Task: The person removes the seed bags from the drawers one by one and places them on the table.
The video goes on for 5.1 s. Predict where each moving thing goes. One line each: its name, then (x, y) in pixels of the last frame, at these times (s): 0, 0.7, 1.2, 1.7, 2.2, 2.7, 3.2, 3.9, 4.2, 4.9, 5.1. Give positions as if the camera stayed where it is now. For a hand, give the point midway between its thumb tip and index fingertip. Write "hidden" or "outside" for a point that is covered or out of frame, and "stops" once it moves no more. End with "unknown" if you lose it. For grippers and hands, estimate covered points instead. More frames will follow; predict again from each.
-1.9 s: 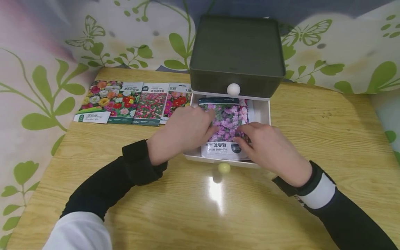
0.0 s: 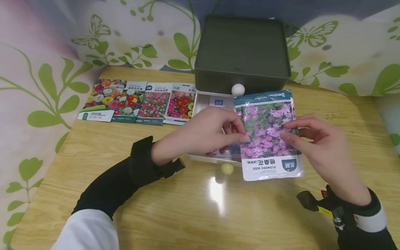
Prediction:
pink-purple cosmos seed packet: (269, 135) (297, 124) (310, 126) (298, 124) (284, 126) (283, 128) stops
white seed packet with pink blossoms: (216, 104) (216, 104) (216, 104) (216, 104) (216, 104) (216, 104) (216, 104) (230, 127) (229, 127) (231, 124) (239, 125)
left hand: (243, 138) (263, 139) (257, 140) (251, 137) (246, 133) (235, 126) (222, 119) (219, 118) (220, 119) (216, 113) (218, 116)
right hand: (279, 131) (308, 116) (318, 115) (303, 114) (284, 118) (279, 123) (283, 117) (245, 128) (242, 129) (245, 122) (250, 120)

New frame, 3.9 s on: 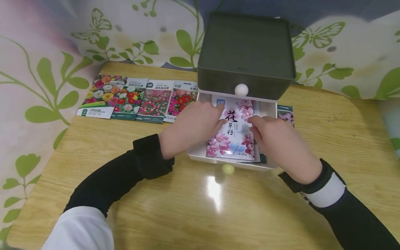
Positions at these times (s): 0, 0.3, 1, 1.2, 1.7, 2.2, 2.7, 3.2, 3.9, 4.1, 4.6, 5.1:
white seed packet with pink blossoms: (232, 128) (231, 128) (234, 125) (242, 126) (261, 138) (283, 145) (310, 137) (331, 135) (315, 135) (314, 135) (312, 135) (309, 137)
left hand: (221, 118) (222, 119) (218, 113) (220, 116) (233, 131) (250, 141) (263, 143) (255, 144) (252, 143) (251, 143) (241, 135) (226, 120)
right hand: (247, 129) (244, 130) (247, 123) (252, 120) (267, 130) (290, 132) (321, 123) (337, 124) (322, 128) (324, 129) (319, 125) (290, 119)

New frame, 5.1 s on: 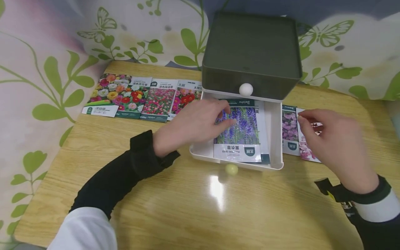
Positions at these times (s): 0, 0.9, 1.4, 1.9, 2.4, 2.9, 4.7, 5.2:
lavender seed packet: (238, 129) (238, 129) (238, 130) (241, 129) (253, 136) (287, 144) (355, 140) (356, 144)
left hand: (230, 120) (223, 127) (225, 121) (226, 113) (234, 120) (254, 133) (243, 140) (242, 139)
right hand: (295, 119) (254, 128) (250, 122) (253, 121) (266, 132) (295, 131) (361, 128) (363, 130)

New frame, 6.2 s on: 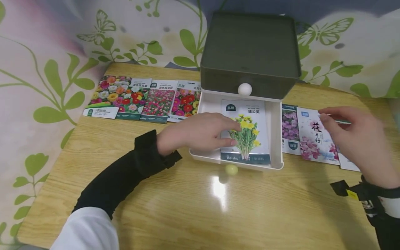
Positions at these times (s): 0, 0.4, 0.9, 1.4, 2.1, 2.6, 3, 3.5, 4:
yellow dandelion seed packet: (244, 131) (242, 130) (239, 130) (239, 129) (237, 127) (243, 128) (249, 130) (261, 137) (286, 145)
left hand: (237, 138) (234, 138) (222, 132) (219, 135) (225, 130) (228, 123) (227, 122) (236, 126) (254, 139)
right hand: (315, 115) (271, 126) (256, 133) (251, 134) (253, 122) (259, 118) (264, 120) (272, 134) (298, 137)

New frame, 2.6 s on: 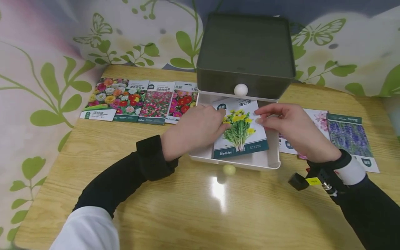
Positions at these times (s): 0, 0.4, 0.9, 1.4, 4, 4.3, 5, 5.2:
yellow dandelion seed packet: (239, 128) (245, 130) (256, 137) (281, 145) hidden (380, 146) stops
left hand: (225, 123) (224, 123) (233, 126) (251, 139) (242, 145) (244, 143) (229, 97) (227, 86)
right hand: (256, 118) (260, 120) (268, 134) (294, 136) unknown

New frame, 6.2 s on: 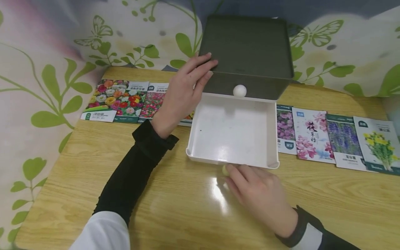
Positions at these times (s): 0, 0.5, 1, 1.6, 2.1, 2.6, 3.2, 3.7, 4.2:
white drawer with yellow-green knob: (234, 132) (234, 130) (235, 126) (236, 121) (236, 117) (236, 113) (237, 109) (237, 106) (236, 103)
right hand: (225, 171) (226, 167) (229, 158) (230, 148) (231, 140) (230, 130) (231, 123) (231, 117) (231, 112)

